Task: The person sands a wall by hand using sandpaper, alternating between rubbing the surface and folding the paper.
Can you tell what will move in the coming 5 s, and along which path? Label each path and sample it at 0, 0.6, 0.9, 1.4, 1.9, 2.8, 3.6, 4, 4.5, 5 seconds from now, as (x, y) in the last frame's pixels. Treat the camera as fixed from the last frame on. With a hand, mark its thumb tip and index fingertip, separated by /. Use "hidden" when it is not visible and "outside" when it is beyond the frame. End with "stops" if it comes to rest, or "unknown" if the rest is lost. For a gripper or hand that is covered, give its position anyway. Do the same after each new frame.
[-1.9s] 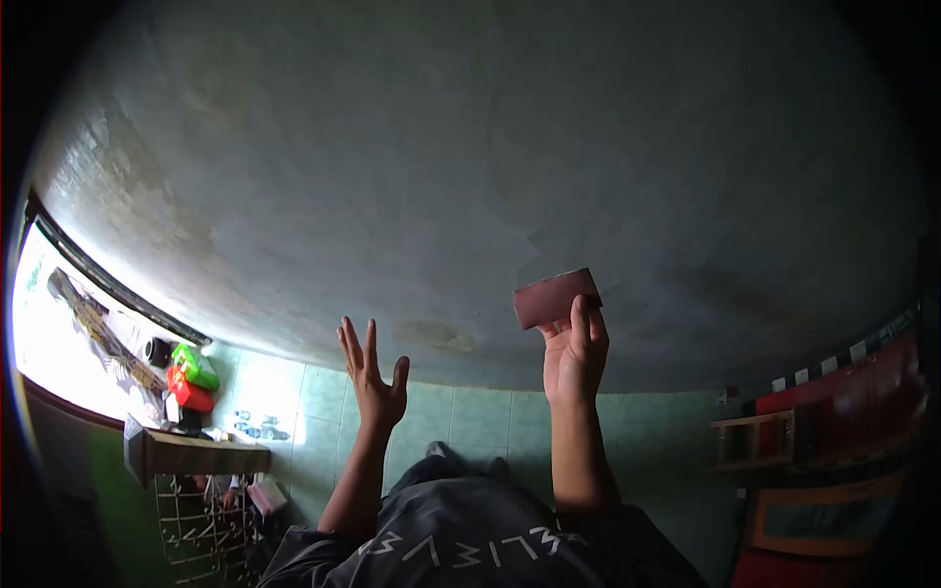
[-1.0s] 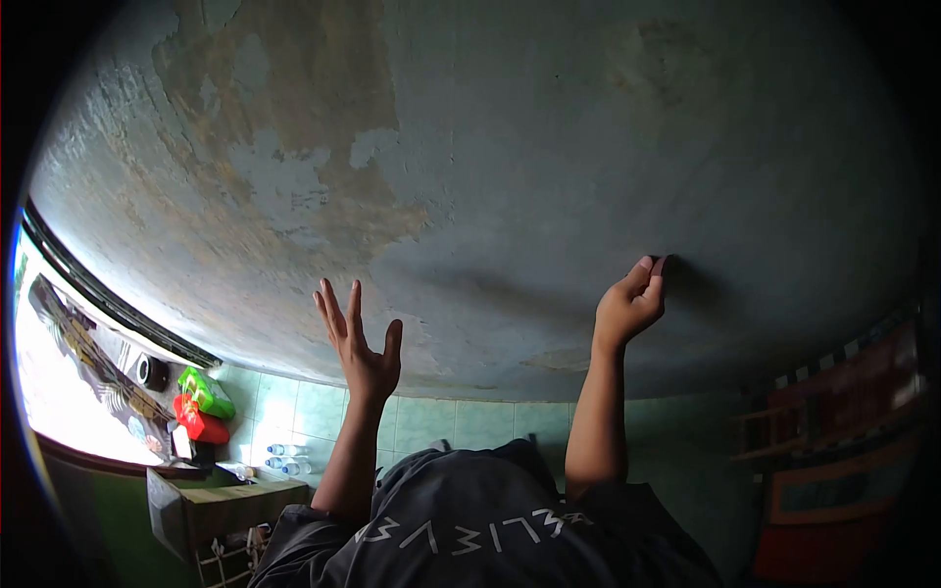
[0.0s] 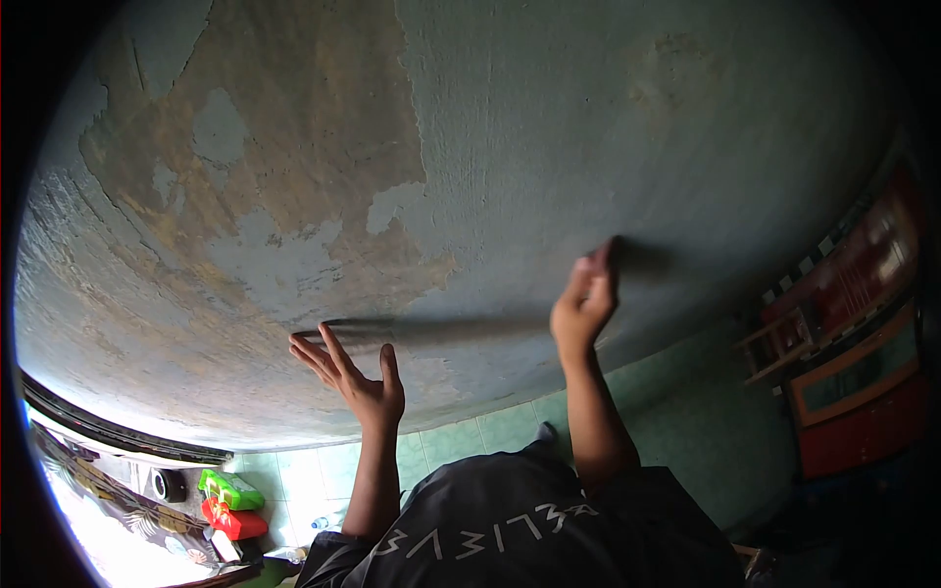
reddish-brown sandpaper with pale backing: (606, 254) (639, 240) (602, 224) (534, 224) (676, 145) (684, 52) (755, 59) (641, 68) (697, 102) (725, 141)
right hand: (578, 262)/(584, 253) (602, 243)/(605, 235) (572, 232)/(577, 214) (550, 233)/(551, 215) (664, 159)/(671, 138) (671, 85)/(656, 56) (718, 86)/(723, 54) (643, 100)/(639, 64) (681, 138)/(691, 105) (695, 165)/(700, 143)

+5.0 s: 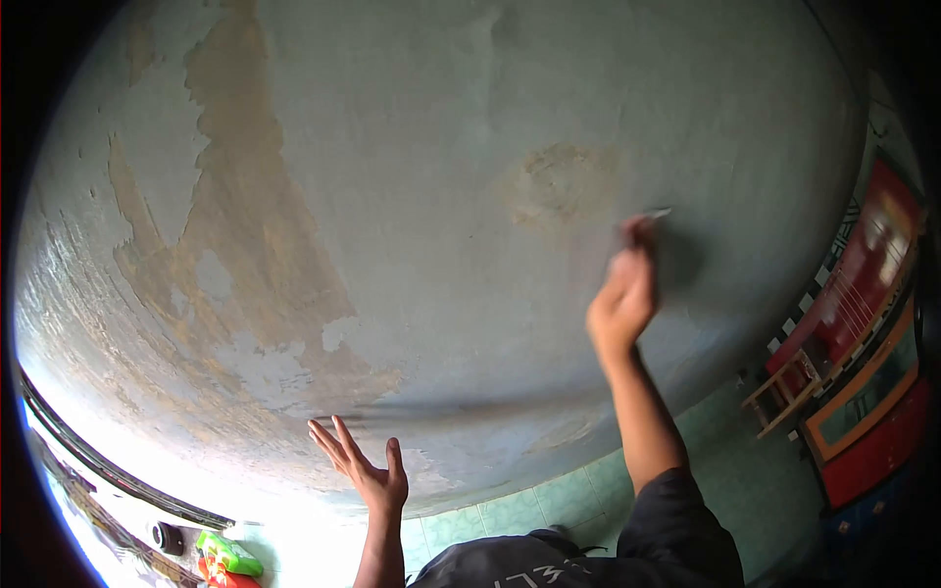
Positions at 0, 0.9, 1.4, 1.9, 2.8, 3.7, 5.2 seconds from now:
reddish-brown sandpaper with pale backing: (643, 226) (666, 304) (698, 297) (625, 315) (404, 234) (454, 390) (411, 299)
left hand: (390, 439)/(334, 416) (527, 411)/(492, 390) (518, 420)/(479, 403) (424, 427)/(365, 413) (332, 424)/(272, 401) (327, 423)/(268, 406) (317, 419)/(261, 392)
right hand: (614, 259)/(616, 236) (657, 308)/(660, 318) (692, 295)/(687, 288) (610, 317)/(605, 320) (375, 245)/(392, 265) (442, 388)/(442, 396) (390, 302)/(408, 329)

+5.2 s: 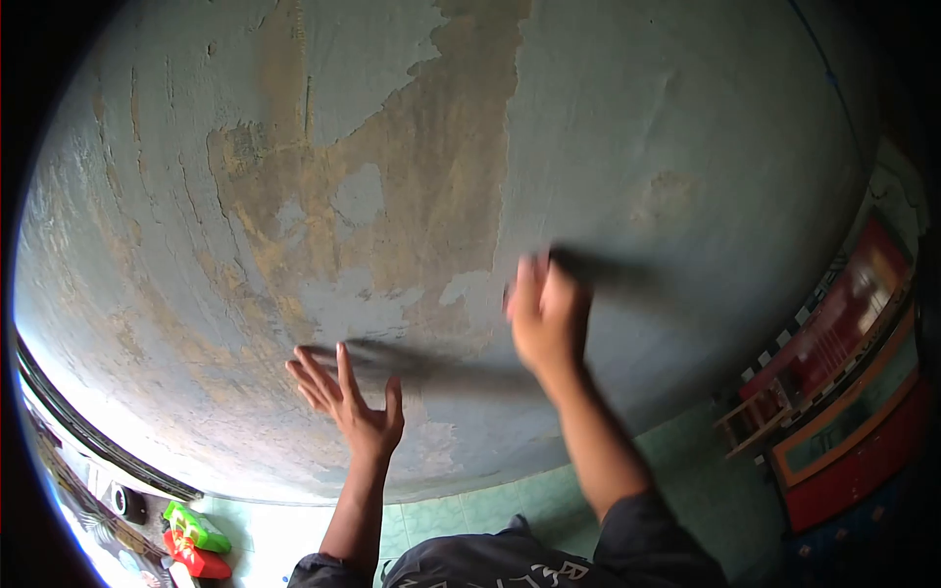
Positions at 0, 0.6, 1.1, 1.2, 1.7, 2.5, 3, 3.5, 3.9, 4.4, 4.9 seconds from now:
reddish-brown sandpaper with pale backing: (541, 265) (535, 355) (612, 233) (629, 202) (668, 93) (731, 74) (699, 139) (701, 96) (687, 55) outside outside
left hand: (386, 380)/(339, 344) (403, 370)/(365, 331) (418, 366)/(376, 329) (414, 368)/(375, 331) (421, 365)/(381, 331) (535, 263)/(541, 200) (607, 145)/(642, 82) (578, 140)/(610, 72) (427, 93)/(499, 4) (368, 78)/outside (333, 59)/outside
right hand: (522, 264)/(530, 291) (526, 343)/(530, 357) (659, 68)/(656, 104) (613, 206)/(609, 234) (638, 119)/(646, 136) (725, 90)/(724, 94) (707, 144)/(710, 149) (699, 129)/(689, 116) (689, 80)/(677, 66) outside (513, 27)/(470, 9)

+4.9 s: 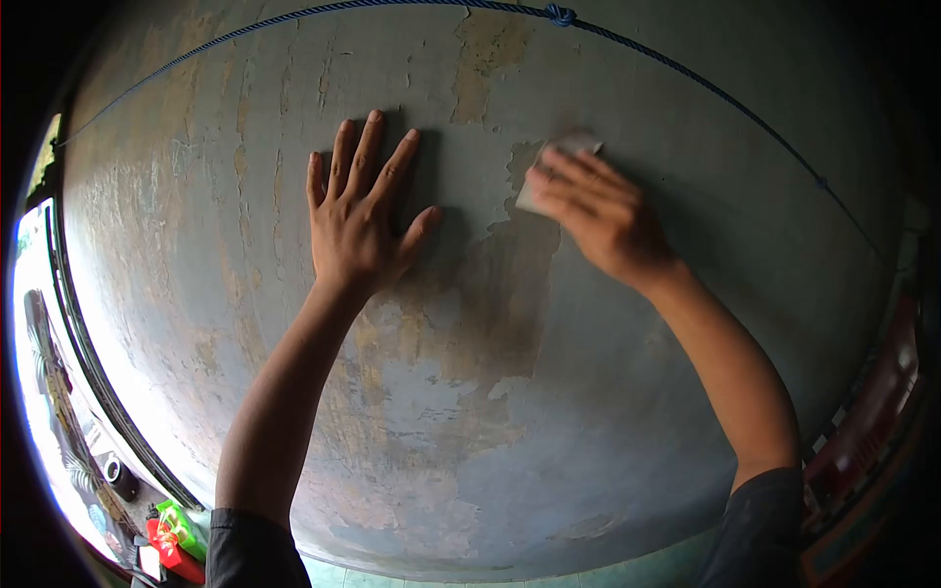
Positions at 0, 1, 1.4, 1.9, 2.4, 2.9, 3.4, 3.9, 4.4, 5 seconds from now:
reddish-brown sandpaper with pale backing: (557, 171) (529, 124) (571, 84) (555, 99) (516, 251) (702, 204) (694, 260) (687, 309) (735, 269) (717, 308)
left hand: (440, 209)/(412, 133) (428, 206)/(409, 133) (420, 227)/(406, 150) unknown
right hand: (561, 201)/(533, 188) (536, 145)/(518, 131) (540, 118)/(526, 101) (542, 123)/(532, 101) (512, 288)/(497, 275) (689, 230)/(690, 209) (686, 288)/(684, 278) (692, 329)/(687, 321) (715, 303)/(716, 295) (707, 335)/(709, 334)

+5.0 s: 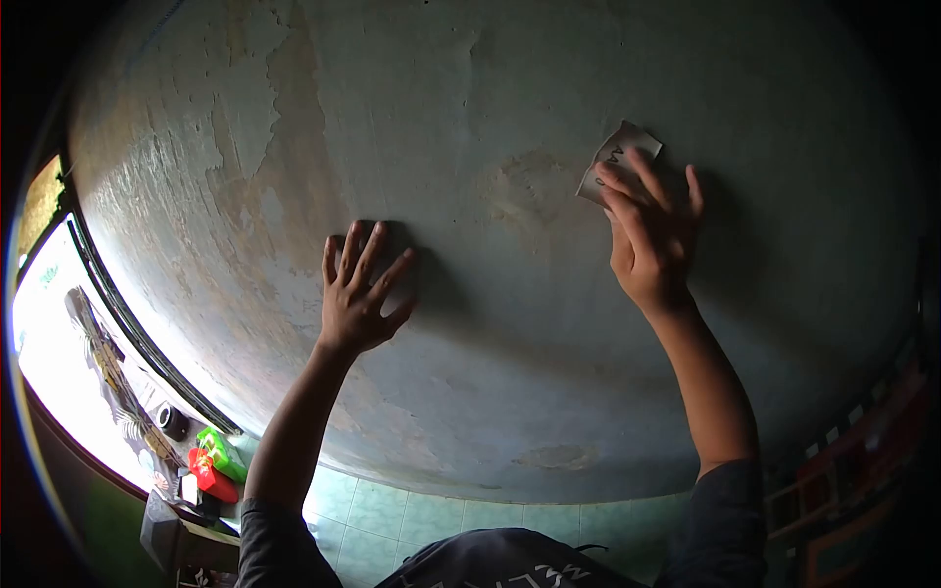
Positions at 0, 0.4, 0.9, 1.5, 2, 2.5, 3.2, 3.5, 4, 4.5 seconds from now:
reddish-brown sandpaper with pale backing: (617, 162) (557, 221) (614, 192) (532, 249) (426, 285) (585, 340) (743, 344) (785, 320) (763, 287) (643, 265)
left hand: (411, 296)/(414, 249) (410, 330)/(406, 279) (369, 325)/(340, 280) (308, 320)/(273, 295) (307, 327)/(274, 299) (307, 327)/(277, 300) (475, 365)/(436, 323) (536, 366)/(494, 329) (549, 355)/(509, 321) (449, 314)/(406, 281)
right hand: (604, 205)/(609, 204) (565, 251)/(558, 244) (577, 230)/(578, 226) (513, 269)/(522, 261) (424, 306)/(432, 302) (555, 345)/(550, 349) (730, 345)/(722, 351) (766, 326)/(758, 330) (742, 299)/(741, 305) (639, 283)/(651, 299)

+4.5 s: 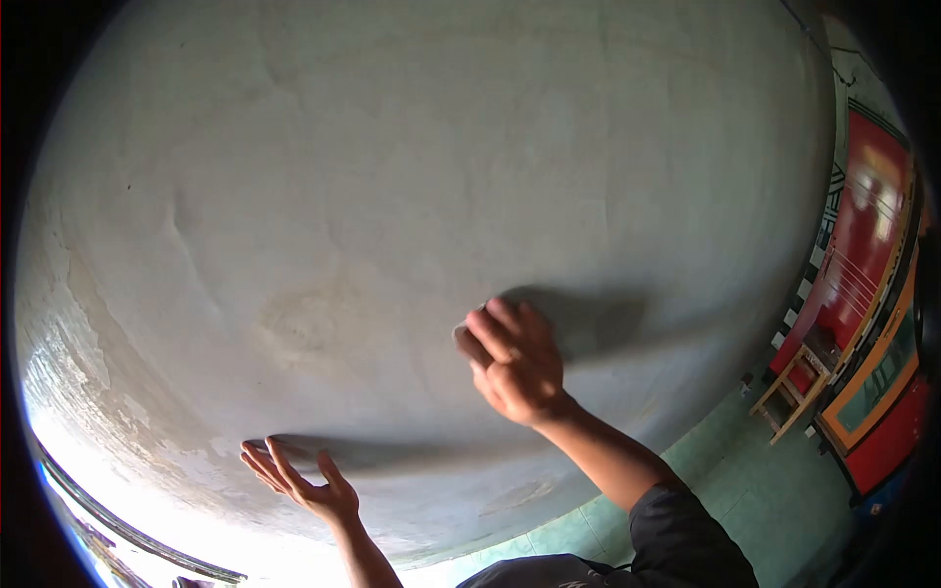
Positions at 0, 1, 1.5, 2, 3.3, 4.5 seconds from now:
reddish-brown sandpaper with pale backing: (473, 335) (499, 336) (441, 244) (364, 238) (441, 491) (471, 489)
left hand: (318, 450)/(266, 438) (301, 462)/(250, 452) (302, 463)/(254, 451) (302, 464)/(255, 451) (415, 500)/(414, 492) (445, 499)/(452, 492)
right hand: (477, 356)/(497, 368) (502, 337)/(514, 343) (444, 256)/(431, 253) (378, 281)/(366, 254) (439, 526)/(451, 503) (481, 497)/(481, 492)

